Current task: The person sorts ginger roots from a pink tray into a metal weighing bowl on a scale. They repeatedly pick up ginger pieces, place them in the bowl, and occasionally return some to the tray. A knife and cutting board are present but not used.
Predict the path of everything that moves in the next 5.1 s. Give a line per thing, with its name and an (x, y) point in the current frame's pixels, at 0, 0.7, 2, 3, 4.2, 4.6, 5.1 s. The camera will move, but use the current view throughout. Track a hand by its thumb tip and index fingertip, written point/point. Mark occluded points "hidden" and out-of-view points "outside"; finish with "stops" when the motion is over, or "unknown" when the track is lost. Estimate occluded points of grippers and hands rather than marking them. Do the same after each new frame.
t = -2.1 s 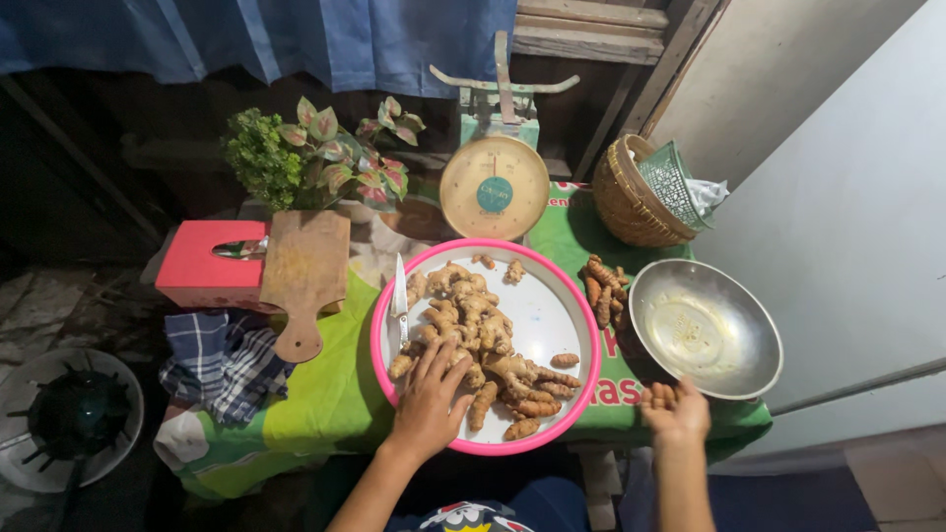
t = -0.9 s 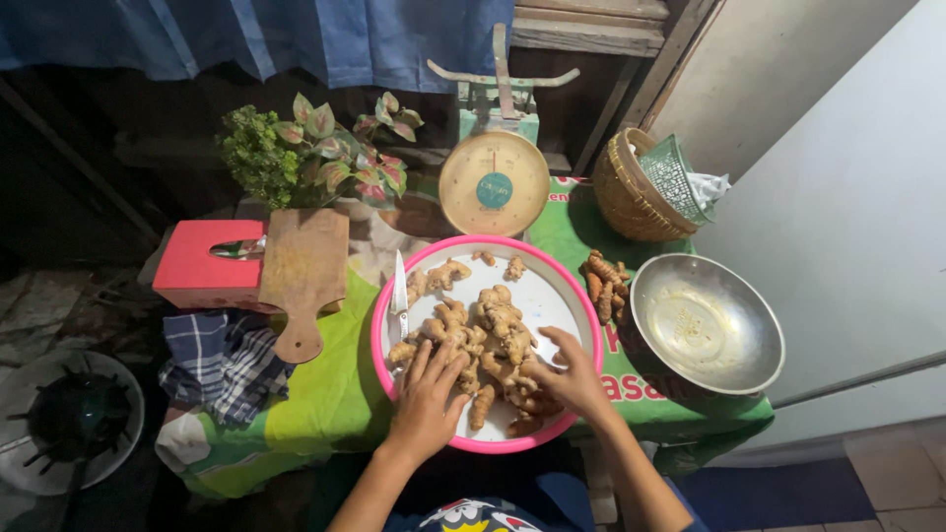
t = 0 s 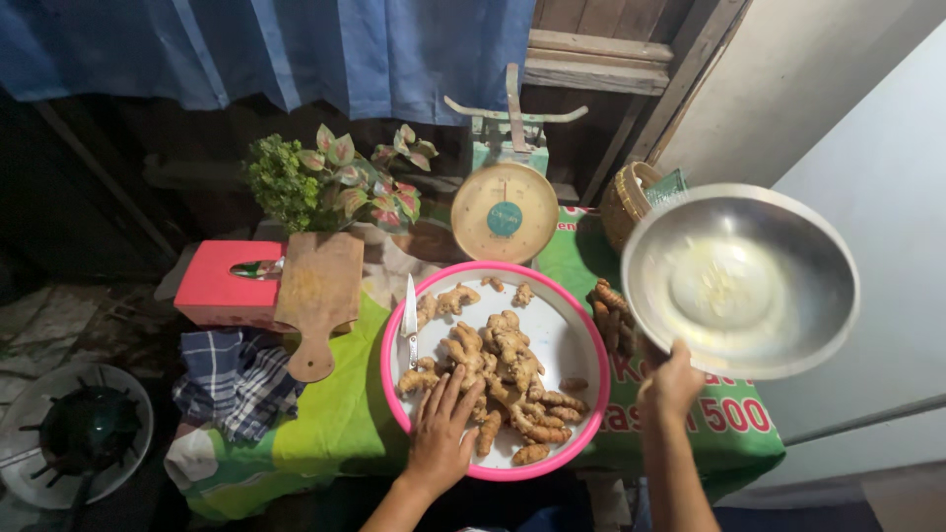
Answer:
metal weighing bowl: (738, 281) (537, 101) (524, 96) stops
large branched ginger root: (508, 349) (508, 349) (514, 357) (496, 361) (547, 83) (513, 101) (514, 115)
left hand: (476, 433)/(479, 381) (470, 433)/(478, 384) (485, 416)/(481, 382) (454, 359)/(457, 348) (496, 422)/(477, 368) (482, 425)/(478, 371) (491, 421)/(476, 368)
right hand: (680, 338)/(683, 328) (566, 134)/(551, 145) (532, 364)/(534, 345) (543, 380)/(530, 365) (586, 109)/(570, 105) (547, 108)/(538, 107) (553, 118)/(549, 116)

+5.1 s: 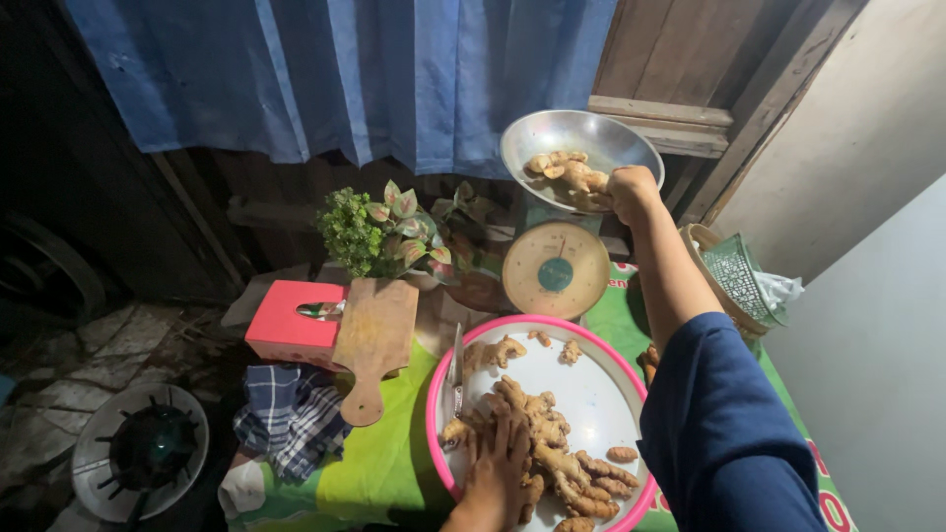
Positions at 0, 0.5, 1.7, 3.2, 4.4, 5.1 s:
large branched ginger root: (571, 174) (568, 170) (583, 176) (583, 176) (638, 200) (463, 373)
left hand: (532, 484)/(520, 425) (524, 486)/(521, 426) (537, 494)/(521, 420) (550, 495)/(541, 420) (567, 465)/(560, 424) (426, 370)/(405, 356)
right hand: (609, 177)/(605, 175) (601, 189)/(609, 186) (579, 492)/(568, 439) (603, 268)/(595, 255) (629, 227)/(638, 218) (513, 389)/(507, 378)

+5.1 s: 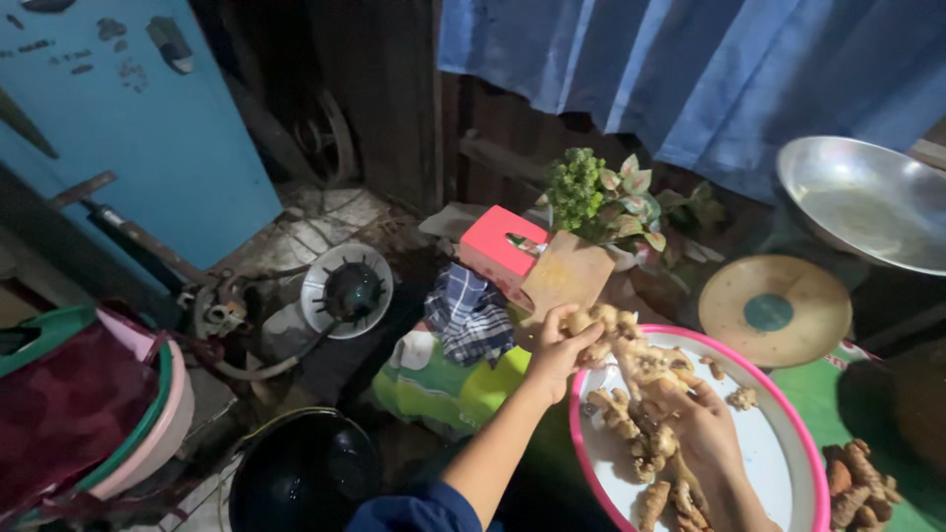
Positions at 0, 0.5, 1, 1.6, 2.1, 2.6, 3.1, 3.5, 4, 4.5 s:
large branched ginger root: (628, 350) (657, 394) (664, 404) (677, 400) (678, 397) (677, 396) (678, 396) (676, 399) (693, 394) (738, 409)
left hand: (597, 330)/(578, 310) (620, 369)/(603, 350) (637, 382)/(627, 364) (651, 368)/(652, 353) (646, 374)/(642, 359) (648, 376)/(664, 355) (646, 376)/(665, 357) (653, 386)/(664, 359) (653, 385)/(678, 351) (717, 403)/(713, 368)
right hand: (670, 389)/(666, 377) (702, 418)/(704, 396) (709, 441)/(713, 423) (695, 455)/(712, 425) (703, 445)/(725, 416) (682, 457)/(714, 407) (676, 445)/(708, 403) (673, 439)/(702, 396) (689, 436)/(721, 416) (750, 466)/(757, 441)

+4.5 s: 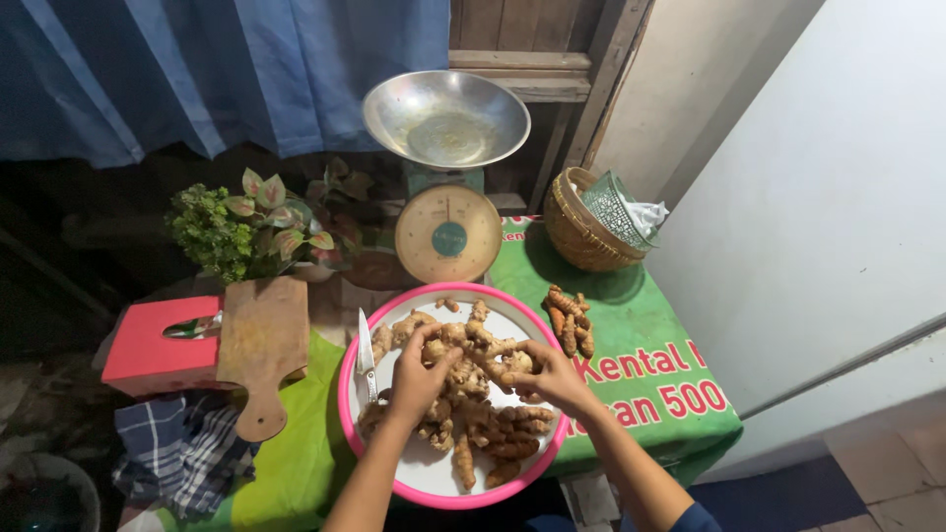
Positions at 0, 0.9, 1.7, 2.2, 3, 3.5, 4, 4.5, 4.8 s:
large branched ginger root: (473, 347) (469, 362) (437, 357) (433, 352) (373, 337) (274, 334) (263, 319) (261, 338) (269, 336)
blue plaid cloth: (180, 448) (180, 448) (180, 448) (180, 448) (180, 448) (180, 448) (180, 448) (223, 429) (192, 455)
left hand: (460, 352)/(442, 327) (463, 366)/(448, 362) (435, 370)/(421, 360) (438, 377)/(428, 369) (384, 363)/(368, 354) (270, 398)/(275, 388) (248, 392)/(251, 394) (225, 451)/(223, 437) (238, 399)/(213, 392)
right hand: (505, 380)/(501, 356) (482, 342)/(485, 341) (452, 342)/(452, 324) (430, 339)/(436, 325) (400, 358)/(391, 354) (291, 342)/(287, 340) (281, 334)/(285, 316) (308, 373)/(321, 356) (304, 384)/(327, 358)

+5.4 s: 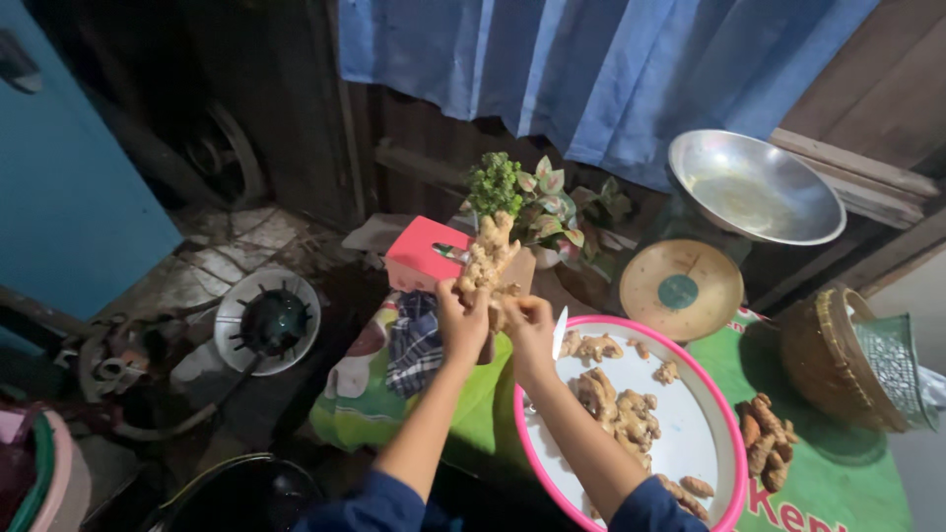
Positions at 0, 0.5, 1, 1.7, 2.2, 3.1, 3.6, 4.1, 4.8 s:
large branched ginger root: (486, 266) (493, 323) (499, 352) (503, 369) (560, 390) (706, 424) (725, 408) stops
small forked ginger piece: (599, 347) (599, 347) (599, 347) (599, 347) (599, 347) (599, 347) (593, 345) (607, 347) (739, 286)
left hand: (483, 288)/(462, 281) (503, 365)/(479, 354) (507, 375)/(493, 373) (508, 380)/(501, 377) (543, 396)/(532, 389) (601, 461)/(618, 418) (586, 460)/(601, 394) (606, 456)/(603, 388) (625, 421)/(616, 395)
right hand: (505, 304)/(514, 298) (509, 344)/(504, 323) (500, 342)/(511, 315) (511, 326)/(500, 327) (547, 359)/(546, 353) (708, 392)/(714, 389) (599, 361)/(600, 334) (602, 360)/(609, 343) (752, 306)/(737, 293)

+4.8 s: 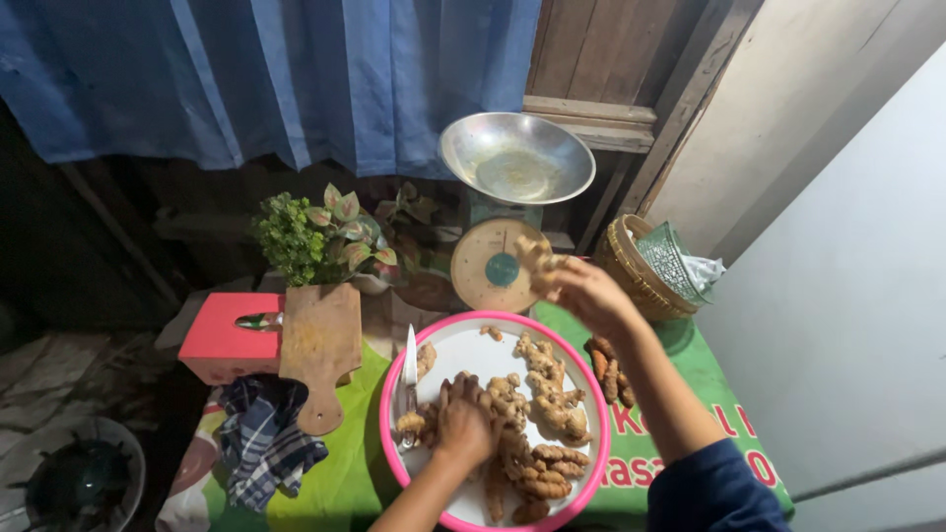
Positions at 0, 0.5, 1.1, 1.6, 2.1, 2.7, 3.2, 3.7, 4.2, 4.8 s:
small forked ginger piece: (538, 263) (532, 170) (512, 182) (514, 184) (530, 191) stops
left hand: (498, 420)/(484, 398) (504, 420)/(486, 398) (503, 416)/(484, 397) (499, 416)/(483, 396) (500, 415)/(486, 379) (481, 414)/(477, 395) (459, 456)/(456, 437) (429, 400)/(429, 389) (429, 398)/(422, 393) (428, 407)/(428, 401)
right hand: (554, 276)/(542, 268) (546, 159)/(551, 162) (527, 172)/(534, 176) (541, 184)/(538, 180) (562, 319)/(561, 312) (547, 459)/(546, 440) (521, 472)/(531, 439) (500, 485)/(495, 472) (476, 377)/(475, 368) (434, 369)/(447, 350)

